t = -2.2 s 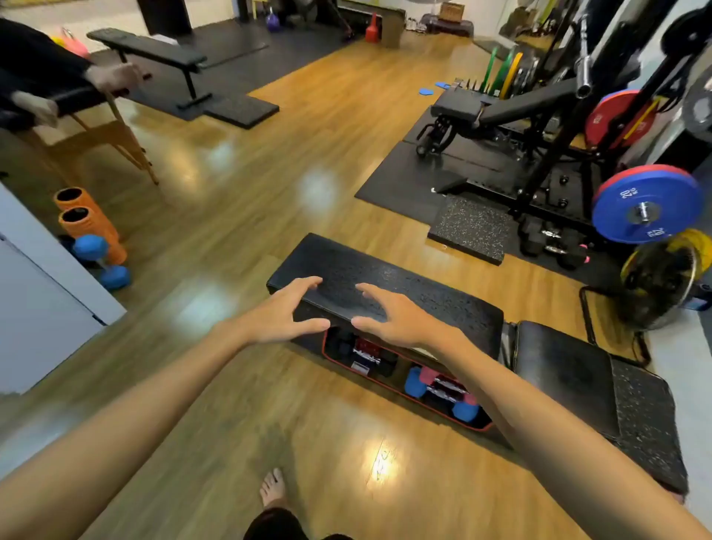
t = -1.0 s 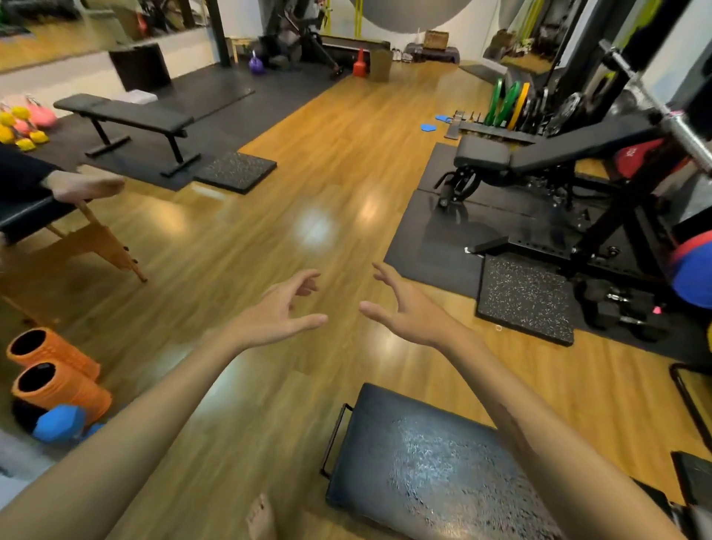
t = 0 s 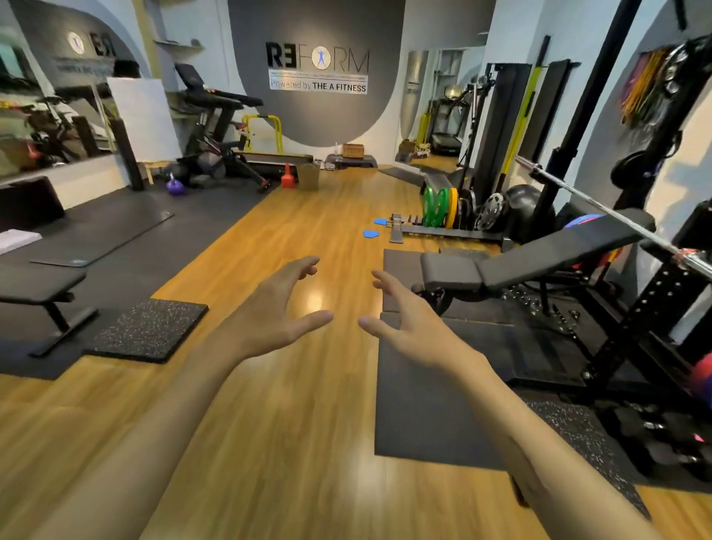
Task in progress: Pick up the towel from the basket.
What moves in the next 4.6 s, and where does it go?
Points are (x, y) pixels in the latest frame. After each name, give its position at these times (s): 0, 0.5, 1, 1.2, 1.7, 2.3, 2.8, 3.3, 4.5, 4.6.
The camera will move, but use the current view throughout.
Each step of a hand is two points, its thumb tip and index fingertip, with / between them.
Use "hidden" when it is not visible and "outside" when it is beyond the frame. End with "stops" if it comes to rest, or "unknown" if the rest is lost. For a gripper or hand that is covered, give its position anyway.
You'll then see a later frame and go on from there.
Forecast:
left hand: (334, 313)/(319, 254) (329, 200)/(324, 172) (326, 169)/(324, 154) (331, 165)/(328, 151) (339, 142)/(336, 133) (343, 127)/(342, 121) (351, 127)/(349, 122) (352, 137)/(351, 138) (362, 126)/(362, 126) (362, 123)/(361, 125)
right hand: (355, 316)/(373, 266) (340, 200)/(351, 177) (339, 165)/(348, 151) (345, 159)/(352, 147) (345, 145)/(350, 134) (347, 127)/(352, 121) (355, 128)/(358, 124) (354, 138)/(356, 139) (363, 128)/(365, 128) (363, 126)/(364, 127)

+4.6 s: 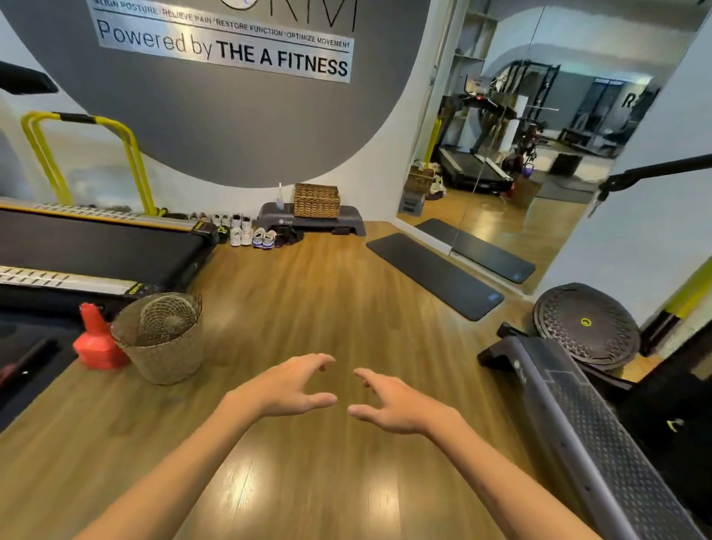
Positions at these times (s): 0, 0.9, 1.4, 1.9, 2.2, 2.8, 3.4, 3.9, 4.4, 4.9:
beige diamond-patterned towel: hidden hidden hidden hidden (326, 206) (326, 206) (326, 206) (325, 210) (325, 192) (337, 137)
left hand: (341, 400)/(334, 359) (322, 202)/(317, 197) (324, 164)/(321, 162) (325, 146)/(322, 144) (323, 142)/(321, 141) (327, 152)/(325, 152) (324, 188)/(321, 190) (324, 208)/(320, 212) (325, 194)/(322, 193) (338, 140)/(339, 137)
right hand: (345, 411)/(355, 368) (322, 206)/(324, 199) (327, 169)/(331, 163) (327, 149)/(329, 146) (325, 145)/(327, 145) (330, 157)/(331, 159) (328, 188)/(330, 190) (326, 210)/(326, 208) (325, 195)/(326, 192) (338, 139)/(339, 138)

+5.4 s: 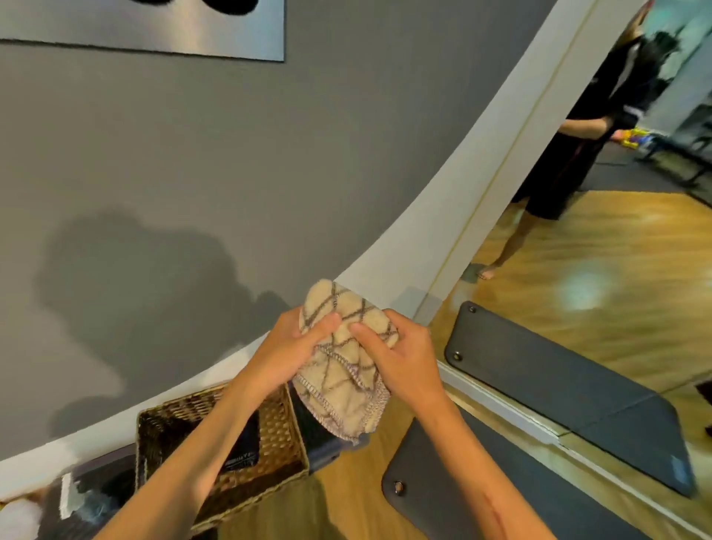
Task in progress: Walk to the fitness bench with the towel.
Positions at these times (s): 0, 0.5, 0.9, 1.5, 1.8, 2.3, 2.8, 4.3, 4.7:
beige diamond-patterned towel: (344, 356) (463, 396) outside hidden hidden hidden hidden hidden hidden
left hand: (344, 311)/(347, 311) (479, 363)/(477, 356) outside unknown
right hand: (353, 325)/(357, 328) (493, 386)/(506, 381) outside unknown

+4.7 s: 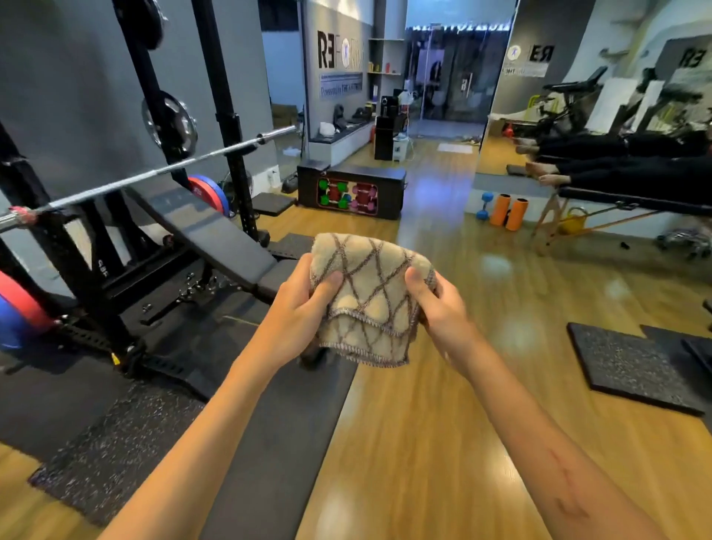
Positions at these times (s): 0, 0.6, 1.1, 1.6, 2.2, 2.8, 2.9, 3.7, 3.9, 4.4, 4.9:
beige diamond-patterned towel: (367, 297) (406, 197) (406, 156) (416, 141) (416, 129) (423, 122) (421, 123) (417, 113) (417, 111) (410, 107) (398, 102)
left hand: (340, 268)/(345, 258) (402, 184)/(394, 180) (402, 147)/(396, 148) (409, 138)/(404, 139) (411, 121)/(414, 127) (423, 119)/(420, 123) (422, 121)/(419, 122) (416, 113)/(412, 116) (415, 108)/(410, 115) (403, 107)/(401, 110) (395, 106)/(394, 108)
right hand: (398, 268)/(392, 267) (411, 185)/(416, 185) (413, 144)/(414, 151) (421, 139)/(422, 136) (421, 128)/(420, 127) (425, 120)/(424, 120) (423, 120)/(421, 120) (418, 110)/(416, 109) (419, 106)/(414, 110) (409, 105)/(406, 108) (398, 98)/(394, 103)

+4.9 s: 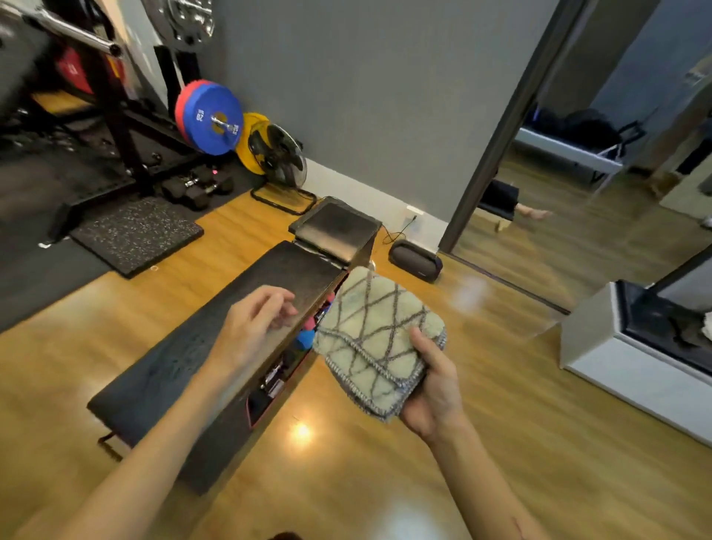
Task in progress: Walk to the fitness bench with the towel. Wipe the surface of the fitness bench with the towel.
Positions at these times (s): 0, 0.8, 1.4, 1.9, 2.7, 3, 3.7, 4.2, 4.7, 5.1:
beige diamond-patterned towel: (376, 340) (467, 205) (445, 192) (389, 184) (338, 209) (360, 223) (360, 227) (343, 218) (360, 218) (336, 219)
left hand: (280, 293)/(295, 300) (413, 204)/(422, 206) (413, 197)/(424, 200) (358, 217)/(347, 222) (347, 239)/(331, 241) (341, 245)/(330, 244) (338, 249)/(328, 246) (342, 242)/(332, 241) (342, 242)/(337, 245) (341, 246)/(334, 247)
right hand: (399, 322)/(380, 314) (484, 197)/(455, 202) (446, 187)/(436, 190) (390, 180)/(381, 181) (341, 217)/(330, 206) (368, 230)/(357, 225) (370, 231)/(356, 229) (354, 217)/(338, 219) (362, 227)/(350, 215) (337, 232)/(327, 225)

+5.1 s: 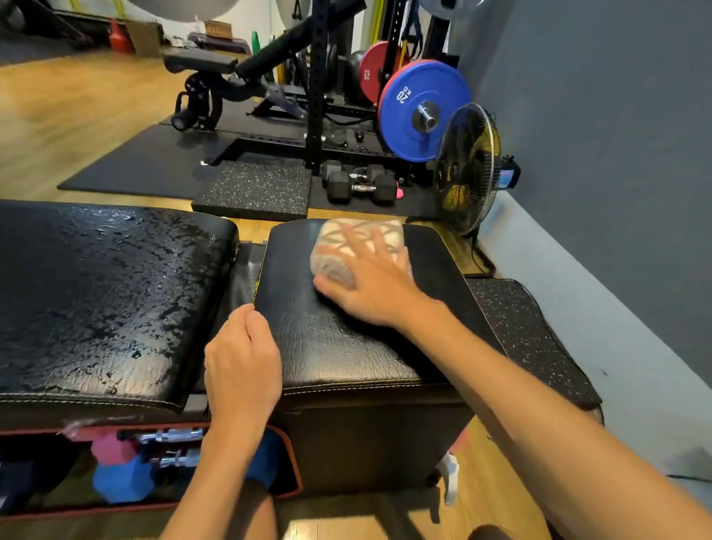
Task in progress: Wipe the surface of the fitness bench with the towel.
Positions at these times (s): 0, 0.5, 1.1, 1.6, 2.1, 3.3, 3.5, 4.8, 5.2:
beige diamond-patterned towel: (357, 248) (391, 233) (354, 319) (295, 247) (434, 284) (387, 230) (410, 265) (366, 267) (313, 223)
left hand: (248, 319)/(262, 314) (246, 326)/(254, 300) (237, 315)/(246, 297) (225, 309)/(234, 290) (232, 310)/(248, 291) (231, 303)/(244, 287) (230, 306)/(246, 290) (218, 299)/(254, 294) (207, 295)/(243, 283)
right hand: (313, 280)/(322, 251) (349, 250)/(363, 225) (338, 380)/(326, 331) (249, 285)/(251, 259) (400, 313)/(411, 270) (348, 245)/(357, 237) (380, 291)/(392, 256) (343, 302)/(345, 251) (276, 256)/(285, 240)

